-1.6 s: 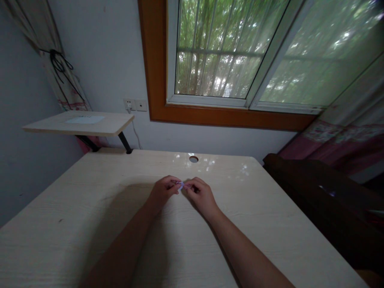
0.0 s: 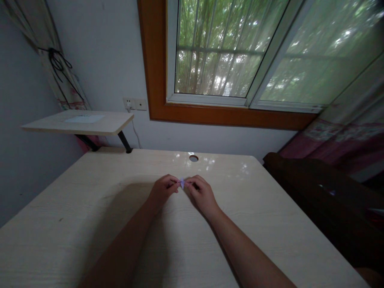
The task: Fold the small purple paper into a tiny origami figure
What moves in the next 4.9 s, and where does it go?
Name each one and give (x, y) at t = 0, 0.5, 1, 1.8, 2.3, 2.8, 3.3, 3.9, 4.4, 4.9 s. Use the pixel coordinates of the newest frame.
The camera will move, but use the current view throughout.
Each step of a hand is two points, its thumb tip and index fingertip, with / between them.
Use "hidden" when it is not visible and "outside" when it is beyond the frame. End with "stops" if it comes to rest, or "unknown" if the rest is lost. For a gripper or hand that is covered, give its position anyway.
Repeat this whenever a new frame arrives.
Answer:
small purple origami paper: (182, 183) (180, 180) (185, 175) (196, 167) (196, 169) (193, 173) (180, 179) (182, 182) stops
right hand: (187, 185)/(184, 185) (187, 184)/(186, 183) (193, 180)/(191, 181) (203, 174)/(201, 175) (203, 174)/(201, 175) (200, 176)/(199, 179) (190, 181)/(188, 183) (187, 184)/(184, 183) stops

